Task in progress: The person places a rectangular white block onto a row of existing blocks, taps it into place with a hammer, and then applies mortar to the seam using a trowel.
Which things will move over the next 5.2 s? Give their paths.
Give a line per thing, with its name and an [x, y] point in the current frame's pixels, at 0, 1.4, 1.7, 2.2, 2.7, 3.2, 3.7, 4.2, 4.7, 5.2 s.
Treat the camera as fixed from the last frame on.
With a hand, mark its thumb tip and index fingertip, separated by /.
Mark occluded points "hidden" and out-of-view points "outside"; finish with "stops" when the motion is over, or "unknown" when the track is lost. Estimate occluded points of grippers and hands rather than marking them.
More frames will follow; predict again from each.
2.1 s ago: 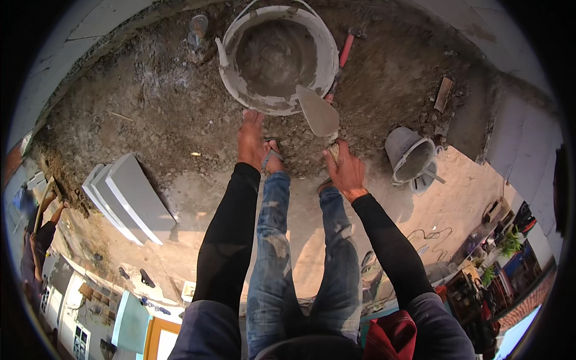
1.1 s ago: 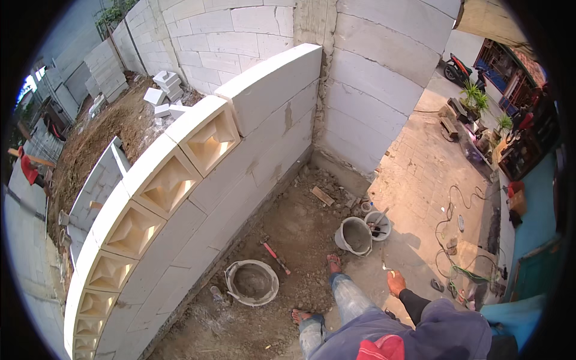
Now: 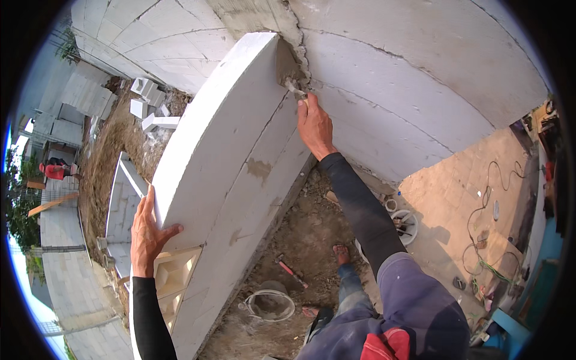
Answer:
metal trowel with wooden handle: [289, 76] [264, 148] [253, 197] [287, 281] [281, 310] [276, 330] [285, 304] [264, 323] stops
left hand: [177, 233]/[150, 186] [181, 232]/[154, 186] [185, 224]/[155, 183] [239, 236]/[217, 220] outside outside outside outside outside outside
right hand: [302, 103]/[309, 97] [273, 172]/[269, 170] [267, 213]/[262, 208] [309, 259]/[308, 255] [379, 277]/[385, 275] [297, 305]/[300, 295] [300, 284]/[304, 279] [285, 294]/[286, 282] [290, 325]/[299, 315] [259, 350]/[266, 342]

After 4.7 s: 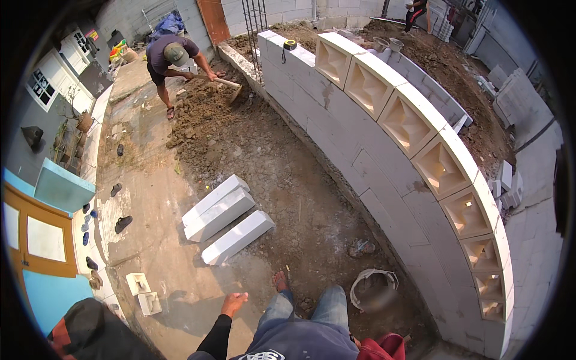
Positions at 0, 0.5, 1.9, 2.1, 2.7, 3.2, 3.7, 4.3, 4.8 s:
black and yellow tape measure: [290, 45] [290, 45] [289, 51] [277, 51] outside [384, 72] [380, 66] stops
left hand: [248, 295]/[247, 297] [271, 204]/[270, 209] [297, 68]/[297, 58] [282, 63]/[281, 58] outside/[346, 5] [377, 84]/[397, 83] [369, 79]/[391, 71] [298, 80]/[294, 94] [295, 107]/[295, 118]
right hand: [364, 319]/[363, 323] [344, 279]/[344, 282] [311, 214]/[310, 220] [299, 201]/[300, 207] [282, 187]/[279, 192] [232, 199]/[230, 202] [268, 197]/[265, 203] [251, 176]/[255, 185] [253, 184]/[250, 197]

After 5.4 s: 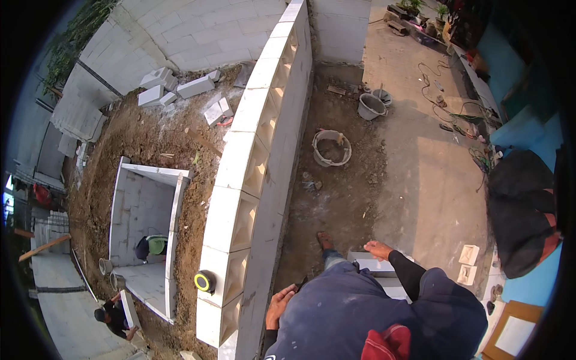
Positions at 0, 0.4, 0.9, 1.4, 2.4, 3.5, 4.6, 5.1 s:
white bucket of mortar: [331, 148] [331, 148] [331, 148] [331, 148] [340, 154] [328, 188] [310, 247] [304, 244]
left hand: [290, 292]/[294, 288] [298, 281]/[303, 286] [305, 298]/[305, 298] [305, 293]/[314, 297] [334, 275]/[334, 286] [341, 285]/[340, 299] [363, 346]/[369, 346] outside
right hand: [362, 247]/[366, 246] [370, 254]/[372, 254] [380, 263]/[383, 262] [392, 247]/[394, 248] [312, 157]/[315, 157] [327, 171]/[329, 174] [307, 235]/[308, 236] [309, 245]/[310, 245]

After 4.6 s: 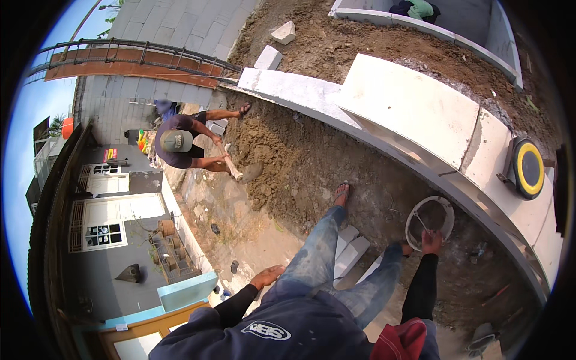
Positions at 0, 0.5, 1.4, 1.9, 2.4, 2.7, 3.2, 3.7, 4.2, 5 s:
metal trowel with wooden handle: [489, 305] [489, 305] [425, 238] [416, 239] [412, 236] [405, 239] [408, 230] [404, 234] [416, 255] [328, 92]
white bucket of mortar: [429, 224] [438, 225] [428, 239] stops
left hand: [289, 264]/[287, 261] [265, 189]/[264, 186] [323, 231]/[325, 217] [331, 266]/[344, 250] stops
right hand: [444, 231]/[442, 230] [435, 234]/[434, 233] [430, 252]/[432, 250] [414, 249]/[414, 252] [409, 249]/[414, 253] [403, 253]/[403, 256] [402, 238]/[401, 242] [401, 255]/[398, 251] [389, 281]/[387, 276] [271, 118]/[282, 115]

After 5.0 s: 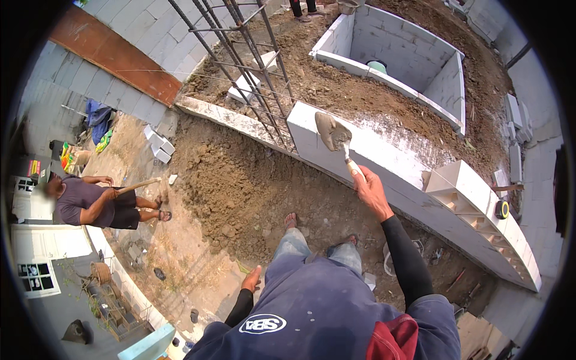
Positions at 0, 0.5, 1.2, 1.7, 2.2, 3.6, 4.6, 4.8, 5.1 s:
metal trowel with wooden handle: [339, 141] [328, 130] [316, 159] [346, 170] [311, 137] [307, 132] [303, 136] [303, 153] [311, 129]
left hand: [258, 265]/[255, 267] [217, 210]/[216, 213] [216, 205]/[213, 209] [252, 183]/[250, 183] [280, 132]/[281, 131] [229, 168]/[229, 174] [225, 155]/[224, 160] [220, 164]/[219, 169] [226, 168]/[224, 173]
right hand: [353, 173]/[353, 169] [338, 160]/[343, 148] [320, 189]/[327, 179] [337, 198]/[342, 195] [307, 156]/[313, 161] [293, 151]/[301, 157] [292, 157]/[299, 157] [295, 173]/[301, 175] [303, 147]/[309, 152]

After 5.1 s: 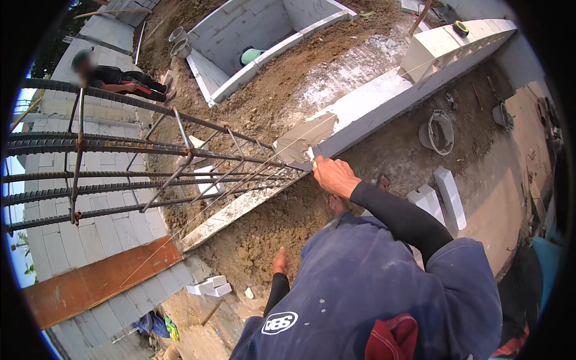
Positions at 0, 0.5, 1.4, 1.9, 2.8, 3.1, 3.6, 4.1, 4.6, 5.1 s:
metal trowel with wooden handle: [306, 151] [337, 133] [318, 147] [311, 150] [379, 163] [445, 176] [450, 146] [434, 145] [431, 147] [454, 135]
left hand: [282, 247]/[283, 250] [274, 236]/[274, 239] [278, 240]/[278, 242] [283, 243]/[285, 246] [289, 230]/[285, 234] [318, 218]/[318, 228] [418, 202]/[400, 200] unknown
right hand: [319, 169]/[326, 166] [347, 153]/[351, 150] [330, 160]/[336, 165] [322, 166]/[330, 165] [388, 187]/[392, 186] [444, 189]/[442, 193] [454, 164]/[455, 165] [441, 153]/[442, 155] [438, 153]/[435, 157] [462, 148]/[457, 153]

